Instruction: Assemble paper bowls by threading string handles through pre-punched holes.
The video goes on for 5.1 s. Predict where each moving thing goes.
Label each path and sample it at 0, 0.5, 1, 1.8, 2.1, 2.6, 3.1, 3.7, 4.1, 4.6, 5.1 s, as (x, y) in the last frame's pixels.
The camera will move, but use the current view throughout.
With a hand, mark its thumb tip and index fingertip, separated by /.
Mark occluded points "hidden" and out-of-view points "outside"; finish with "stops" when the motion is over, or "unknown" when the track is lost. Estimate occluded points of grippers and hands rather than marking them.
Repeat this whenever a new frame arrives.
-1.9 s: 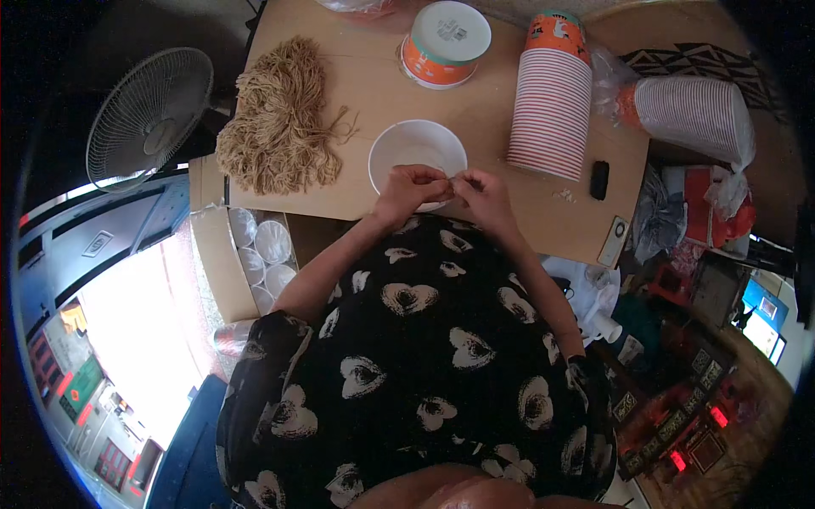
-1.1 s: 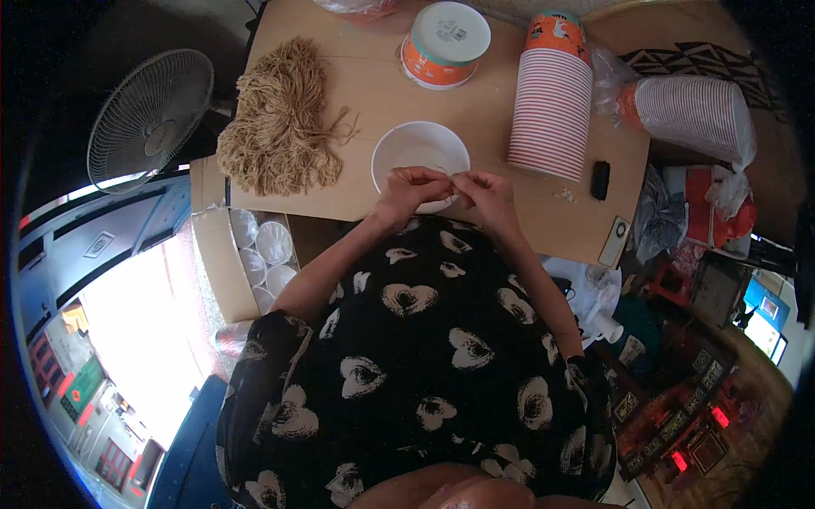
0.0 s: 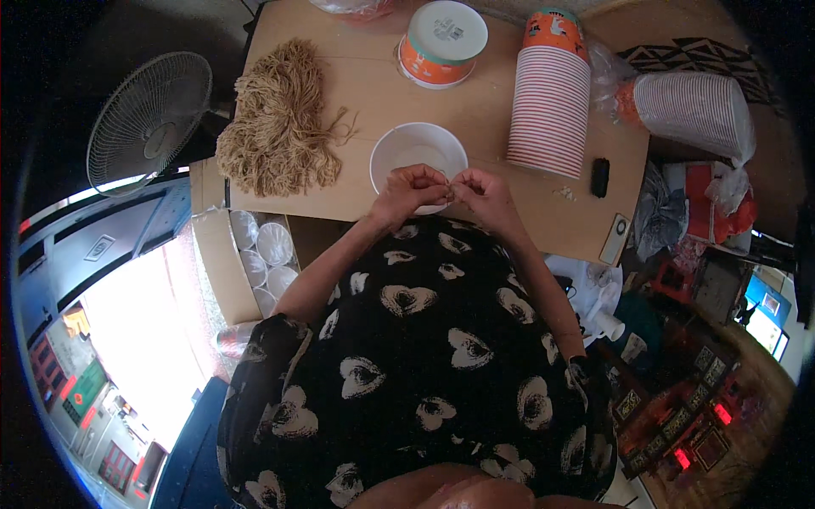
orange paper bowl with white inside: (418, 155) (416, 154) (417, 154) (413, 156) (412, 155) (412, 156) (428, 161) (485, 180) (475, 159) (475, 156) (519, 73)
tan string handle: (451, 187) (456, 189) (453, 186) (457, 181) (454, 182) (446, 184) (469, 178) (493, 175) (521, 171) (541, 159) hidden
left hand: (445, 190)/(446, 185) (445, 185)/(445, 184) (446, 188)/(447, 185) (449, 204)/(452, 182) (447, 205)/(452, 174) (447, 198)/(451, 183) (450, 195)/(451, 193) (453, 194)/(455, 187) (448, 198)/(449, 194) (443, 204)/(448, 200) (450, 67)/(453, 63)
right hand: (455, 187)/(453, 187) (460, 184)/(456, 186) (459, 181)/(453, 183) (462, 179)/(460, 184) (469, 181)/(458, 173) (464, 185)/(462, 186) (472, 181)/(470, 180) (492, 178)/(501, 188) (537, 159)/(541, 176) (572, 143)/(571, 166) (540, 17)/outside

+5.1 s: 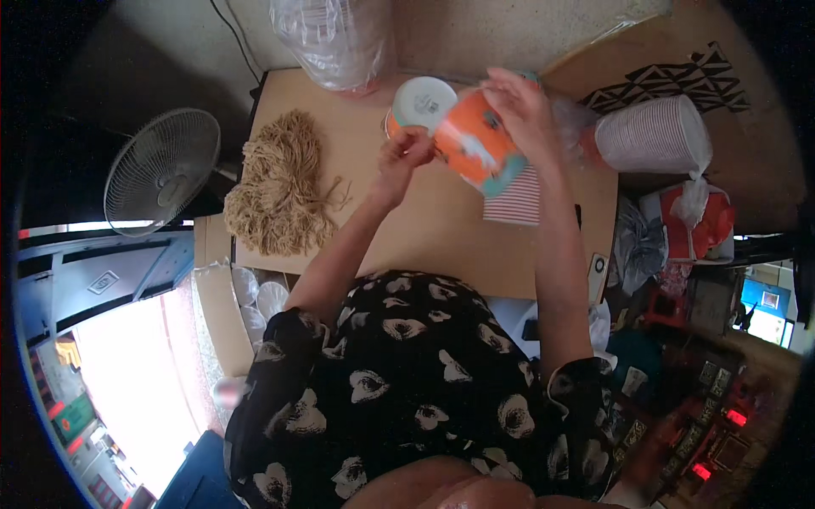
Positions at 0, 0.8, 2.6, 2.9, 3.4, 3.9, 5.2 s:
orange paper bowl with white inside: (480, 140) (417, 109) (420, 119) stops
orange paper bowl with white inside: hidden hidden hidden (514, 225) (514, 225) (509, 226) (419, 261)
left hand: (424, 142)/(427, 138) (396, 170)/(392, 160) (436, 297)/(446, 295) (420, 303)/(429, 300) (467, 250)/(469, 244) (483, 213)/(477, 209) (365, 209)/(364, 208)
right hand: (490, 90)/(490, 71) (414, 125)/(419, 99) (468, 273)/(467, 251) (472, 268)/(472, 250) (536, 217)/(547, 220) (537, 219)/(539, 225) (471, 240)/(489, 221)

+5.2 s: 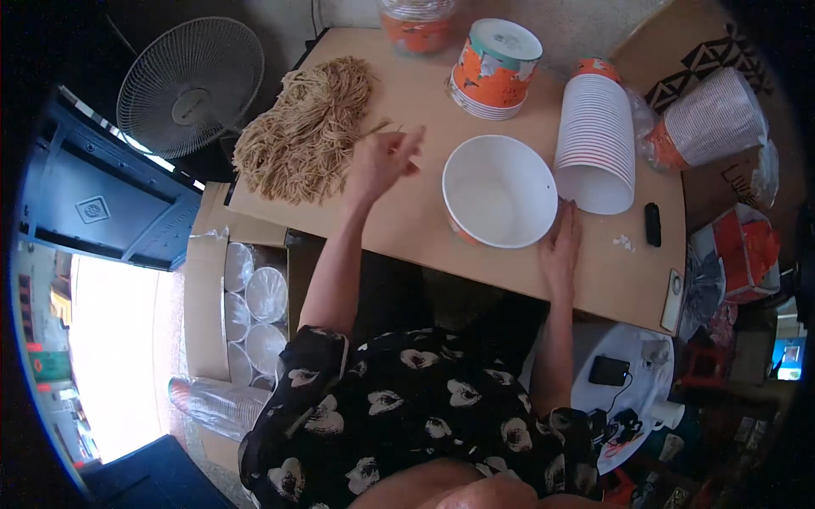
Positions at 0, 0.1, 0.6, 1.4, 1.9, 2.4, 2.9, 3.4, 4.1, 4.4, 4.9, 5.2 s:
orange paper bowl with white inside: (499, 192) (499, 192) (499, 192) (499, 192) (469, 194) (477, 222) (468, 226) (469, 227) (465, 171) (478, 173) stops
tan string handle: hidden (379, 133) (368, 137) (516, 316) (503, 293) (523, 275) (527, 268) (526, 263) (474, 283) (531, 302) (529, 307) (532, 297)
left hand: (417, 135)/(413, 146) (395, 130)/(387, 136) (420, 179)/(421, 176) (527, 295)/(532, 268) (424, 191)/(421, 157) (433, 196)/(443, 173) (437, 194)/(441, 183) (437, 192)/(441, 184) (426, 138)/(432, 122) (500, 213)/(506, 205) (572, 485)/(587, 490) (521, 285)/(532, 253)
right hand: (545, 226)/(568, 200) (545, 226)/(567, 201) (551, 253)/(555, 240) (540, 305)/(525, 298) (541, 260)/(539, 255) (540, 258)/(535, 252) (528, 265)/(529, 256) (528, 269)/(530, 259) (543, 251)/(539, 245) (564, 320)/(560, 314) (574, 334)/(562, 327) (556, 300)/(552, 297)

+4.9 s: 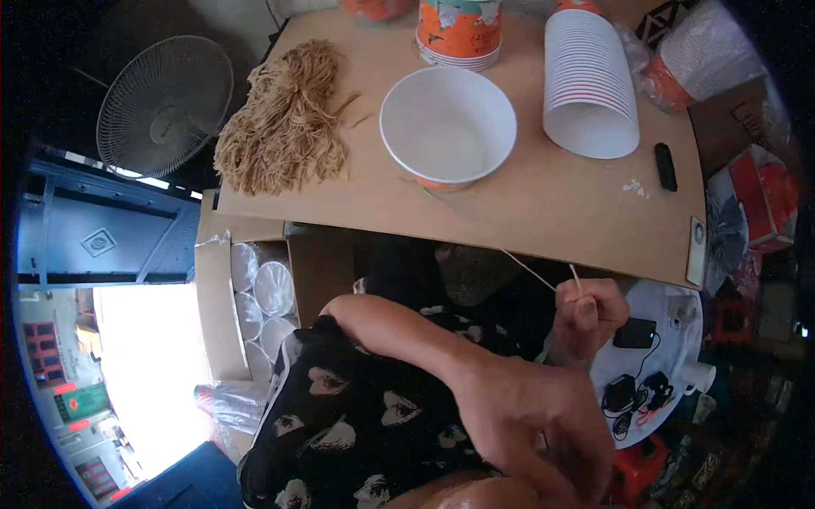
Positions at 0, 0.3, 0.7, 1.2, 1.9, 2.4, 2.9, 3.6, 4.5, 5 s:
orange paper bowl with white inside: (447, 129) (447, 129) (447, 129) (447, 129) (454, 122) (456, 124) (455, 123) (452, 122) (436, 122) (431, 125)
tan string handle: (528, 270) (532, 257) (527, 252) (508, 248) (498, 231) (496, 187) (487, 174) (493, 167) (513, 146) (524, 171)
left hand: (565, 498)/(588, 501) (513, 244)/(521, 205) (513, 236)/(525, 211) (504, 229)/(498, 232) (473, 184)/(486, 160) (486, 183)/(493, 162) (478, 167)/(490, 148) (485, 151)/(480, 152) (499, 160)/(503, 150) (507, 153)/(503, 149)
right hand: (584, 299)/(571, 291) (560, 259)/(556, 256) (533, 259)/(529, 257) (519, 252)/(518, 246) (517, 206)/(521, 204) (498, 196)/(500, 193) (491, 184)/(494, 184) (500, 175)/(505, 162) (522, 150)/(519, 148) (543, 183)/(546, 173)

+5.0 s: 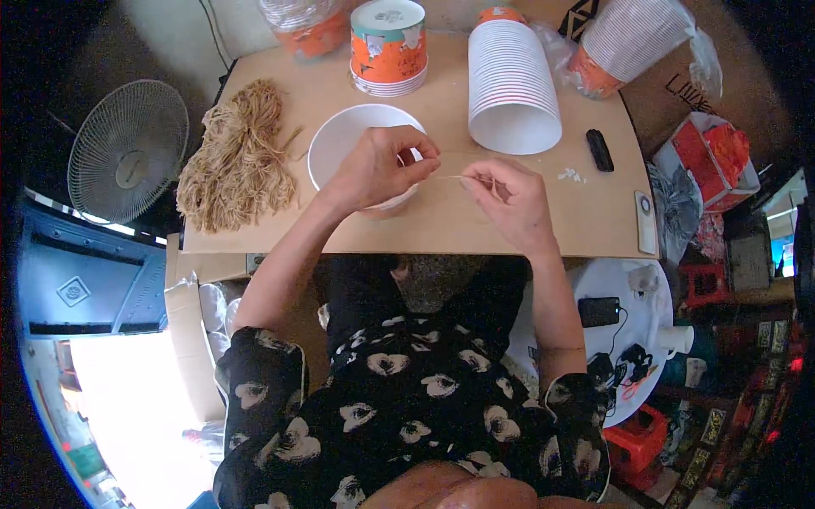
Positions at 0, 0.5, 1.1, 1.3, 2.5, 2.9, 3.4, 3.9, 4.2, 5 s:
orange paper bowl with white inside: (364, 150) (373, 156) (369, 157) (368, 157) (371, 160) (368, 166) (367, 177) stops
tan string handle: (451, 177) (466, 165) (462, 172) (459, 172) (455, 174) (443, 170) (446, 173) (444, 172) (442, 178) (445, 180)
left hand: (433, 164)/(430, 161) (453, 169)/(451, 174) (450, 171)/(447, 177) (448, 172)/(447, 177) (438, 172)/(439, 170) (436, 176)/(438, 168) (435, 181)/(440, 169) (433, 170)/(436, 170) stops
right hand: (469, 185)/(470, 175) (477, 177)/(475, 146) (475, 177)/(475, 159) (478, 175)/(474, 161) (452, 178)/(452, 175) (449, 173)/(448, 183) (456, 169)/(450, 181) (461, 170)/(450, 181) (452, 170)/(445, 167) (456, 173)/(452, 177)

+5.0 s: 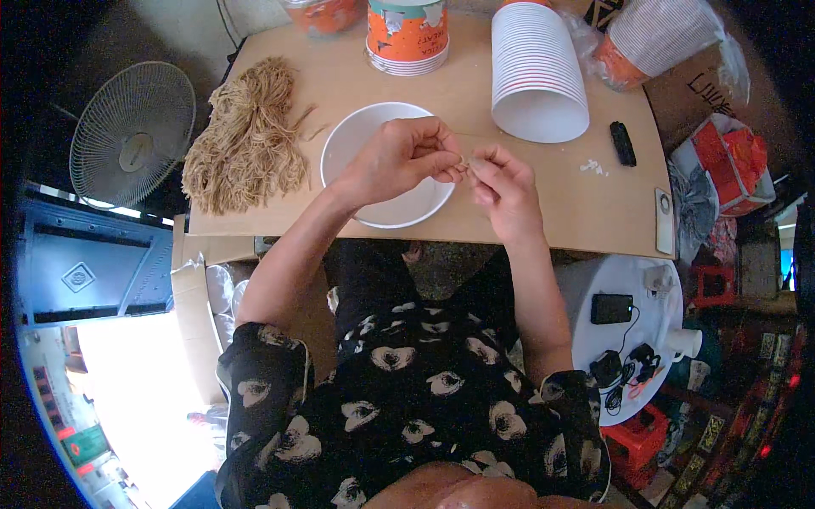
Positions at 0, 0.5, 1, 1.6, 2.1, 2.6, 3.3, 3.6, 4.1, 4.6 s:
orange paper bowl with white inside: (383, 163) (384, 163) (387, 162) (365, 164) (385, 119) (393, 118) stops
tan string handle: (466, 165) (466, 164) (476, 158) (481, 189) (468, 217) (459, 252) (440, 208) (457, 209) (467, 199) (462, 204)
left hand: (456, 157)/(455, 157) (458, 159)/(457, 158) (461, 173)/(466, 159) (450, 195)/(453, 186) (374, 171)/(390, 161) (405, 176)/(427, 139) (435, 219)/(434, 219) (449, 231)/(449, 225) (447, 215)/(446, 201) (455, 207)/(457, 206)
right hand: (478, 159)/(473, 163) (475, 158)/(469, 157) (494, 149)/(488, 148) (493, 193)/(492, 189) (530, 267)/(532, 268) (483, 264)/(477, 266) (495, 223)/(486, 223) (464, 213)/(454, 210) (475, 204)/(463, 206) (463, 214)/(459, 214)

